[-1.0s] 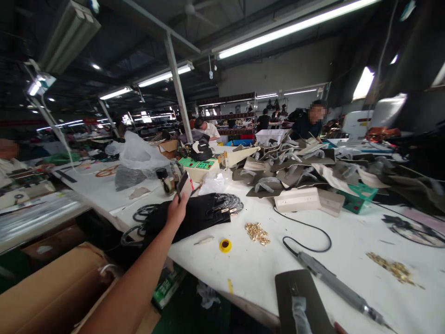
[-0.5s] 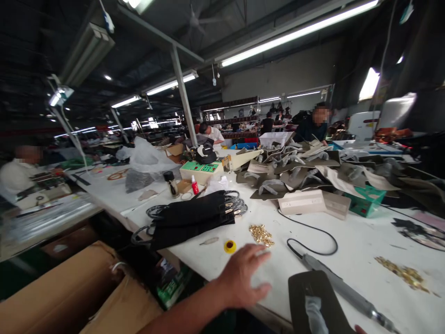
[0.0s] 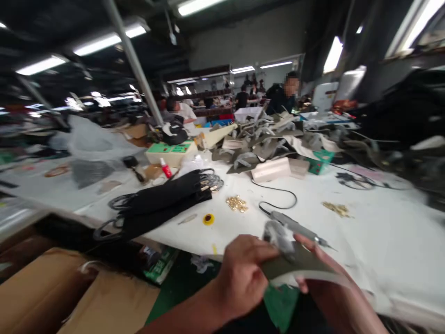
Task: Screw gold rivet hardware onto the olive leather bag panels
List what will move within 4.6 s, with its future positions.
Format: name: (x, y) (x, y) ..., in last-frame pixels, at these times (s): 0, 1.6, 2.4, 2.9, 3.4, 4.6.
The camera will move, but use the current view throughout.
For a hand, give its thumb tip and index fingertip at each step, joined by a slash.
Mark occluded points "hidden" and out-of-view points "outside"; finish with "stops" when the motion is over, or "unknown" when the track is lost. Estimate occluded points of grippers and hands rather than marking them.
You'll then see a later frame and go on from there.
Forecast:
olive leather bag panel with handle: (296, 264) (273, 263) (240, 257) (240, 244) (240, 233) (261, 229)
left hand: (278, 276)/(286, 259) (273, 252)/(270, 237) (241, 235)/(243, 235) unknown

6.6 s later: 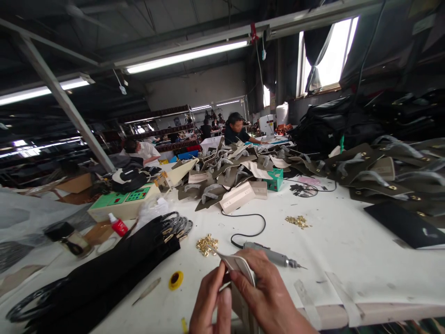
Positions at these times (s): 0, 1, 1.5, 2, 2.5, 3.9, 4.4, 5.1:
olive leather bag panel with handle: (241, 295) outside (256, 315) outside outside (260, 328) (261, 317) (262, 296)
right hand: (236, 272)/(230, 272) (251, 307)/(249, 312) (255, 302)/(255, 308) (259, 294)/(260, 294) (260, 290)/(265, 290) (310, 241)/(309, 242) (317, 227)/(315, 228) (309, 225)/(308, 227)

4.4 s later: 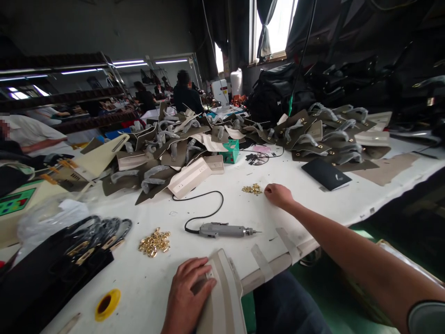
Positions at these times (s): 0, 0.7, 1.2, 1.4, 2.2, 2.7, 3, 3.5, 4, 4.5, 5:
olive leather bag panel with handle: (221, 302) (221, 278) (222, 297) (223, 301) (223, 304) (224, 313) (225, 319) stops
right hand: (268, 193)/(266, 195) (262, 193)/(261, 195) (266, 197)/(267, 198) (272, 186)/(273, 189) (281, 182)/(280, 183) (279, 184)/(281, 187) (278, 187)/(279, 190) (275, 200)/(276, 203) (275, 202)/(276, 204) (275, 198)/(278, 202) (269, 199)/(272, 201)

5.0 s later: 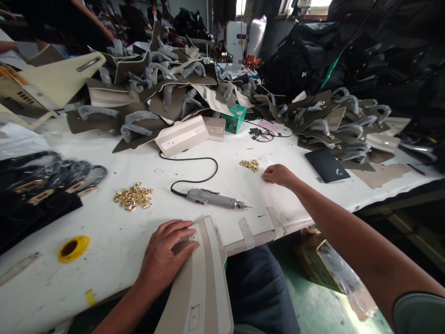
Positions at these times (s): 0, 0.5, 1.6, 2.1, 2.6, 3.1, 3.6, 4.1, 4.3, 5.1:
olive leather bag panel with handle: (201, 280) (201, 281) (201, 246) (200, 252) (207, 277) (214, 285) (218, 290) (217, 284) (214, 281) (217, 292)
gray electric screwdriver: (216, 199) (216, 199) (216, 199) (216, 199) (216, 199) (216, 199) (216, 199) (216, 199) (214, 202) (195, 208)
left hand: (194, 241)/(194, 234) (194, 242)/(195, 233) (189, 245)/(191, 236) (196, 255)/(193, 242) (197, 249)/(195, 238) stops

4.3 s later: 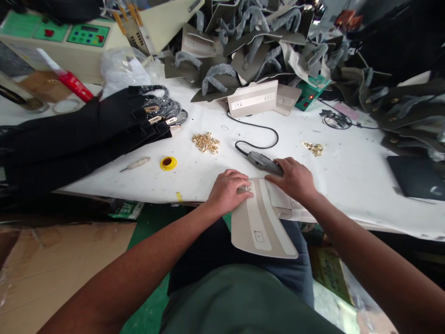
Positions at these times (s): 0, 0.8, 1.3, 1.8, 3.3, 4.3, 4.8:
olive leather bag panel with handle: (260, 223) (264, 229) (265, 230) (266, 227) (253, 232) (191, 229) (188, 222)
gray electric screwdriver: (270, 166) (286, 153) (281, 158) (272, 159) (270, 167) stops
left hand: (251, 195)/(252, 186) (252, 195)/(252, 188) (253, 193)/(251, 188) (252, 193)/(251, 187) (231, 216)/(221, 205) (184, 220)/(190, 207) (181, 214)/(189, 203)
right hand: (269, 174)/(274, 163) (255, 161)/(265, 174) (249, 168)/(258, 176) (244, 172)/(252, 177) (310, 239)/(296, 223) (215, 158)/(212, 155) (211, 154)/(212, 158)

